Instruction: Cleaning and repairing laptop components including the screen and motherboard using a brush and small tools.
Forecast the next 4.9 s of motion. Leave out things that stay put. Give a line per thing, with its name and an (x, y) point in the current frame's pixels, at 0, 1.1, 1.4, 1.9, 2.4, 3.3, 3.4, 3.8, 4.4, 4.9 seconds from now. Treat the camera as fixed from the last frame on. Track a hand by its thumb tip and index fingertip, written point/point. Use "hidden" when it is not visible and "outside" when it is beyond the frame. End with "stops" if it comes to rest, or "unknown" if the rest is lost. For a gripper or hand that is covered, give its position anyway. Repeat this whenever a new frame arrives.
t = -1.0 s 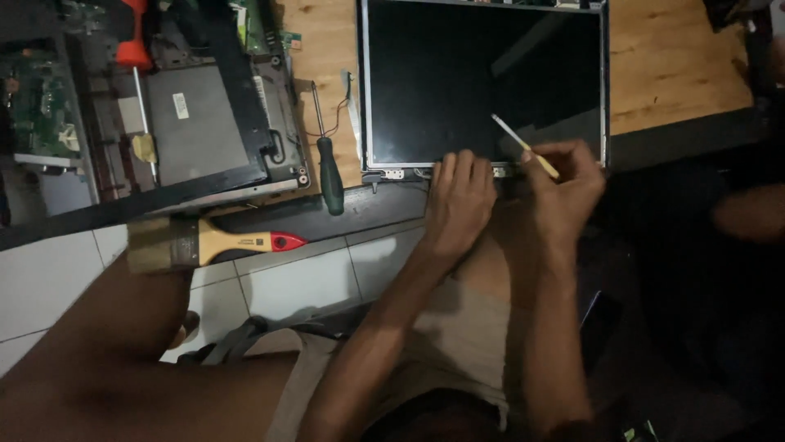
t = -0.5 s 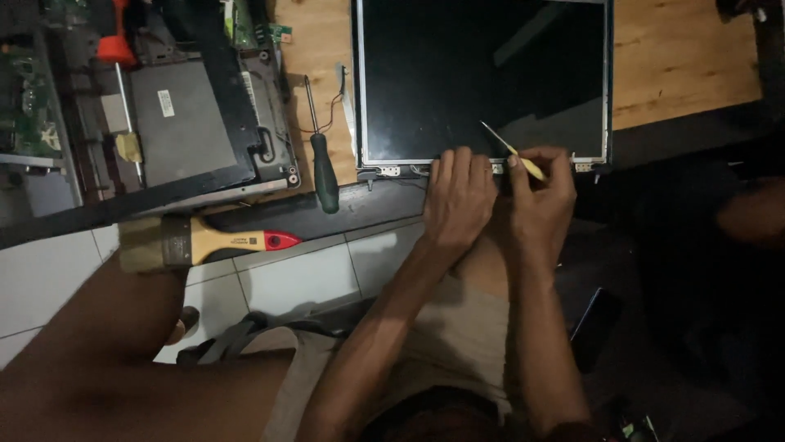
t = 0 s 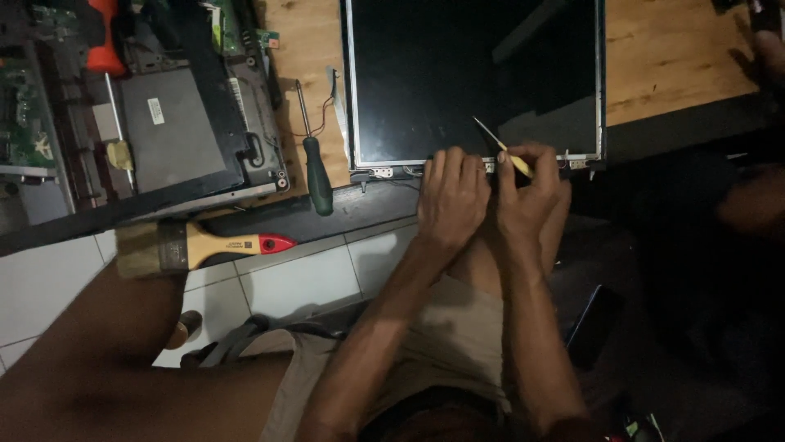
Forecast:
small yellow-handled screwdriver: (504, 149) (523, 198) (518, 196) (517, 197) (511, 195) (506, 195) (504, 196) (503, 197) (511, 195) (508, 179)
right hand: (500, 152)/(511, 152) (519, 200)/(524, 193) (515, 198)/(521, 191) (519, 201)/(519, 193) (518, 198)/(515, 191) (504, 202)/(498, 200) (503, 202)/(497, 200) (503, 204)/(494, 202) (506, 192)/(501, 185) (490, 176)/(498, 167)

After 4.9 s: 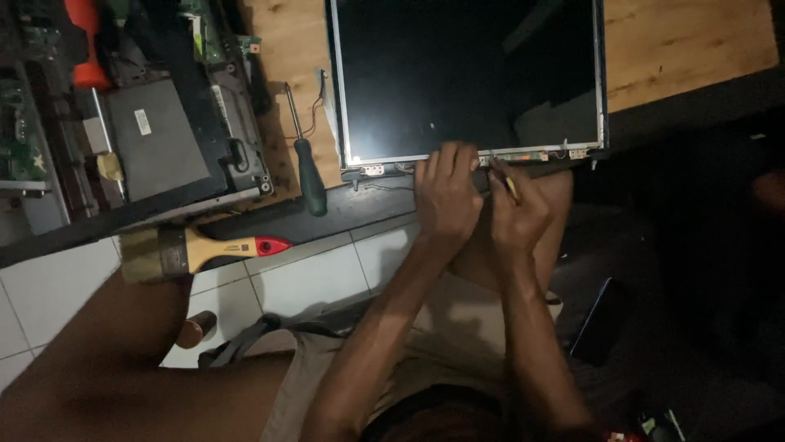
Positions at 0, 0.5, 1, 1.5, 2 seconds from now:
small yellow-handled screwdriver: (505, 177) (505, 178) (508, 173) (505, 195) hidden
thin display cable with white connector: hidden (468, 148) (426, 179) (426, 184) (421, 187)
left hand: (474, 164)/(476, 160) (460, 158)/(466, 154) (423, 181)/(428, 176) (442, 218)/(442, 209) (348, 227)/(367, 231)
right hand: (487, 174)/(495, 166) (494, 175)/(496, 164) (497, 176)/(500, 160) (498, 190)/(496, 185) (407, 260)/(400, 235)

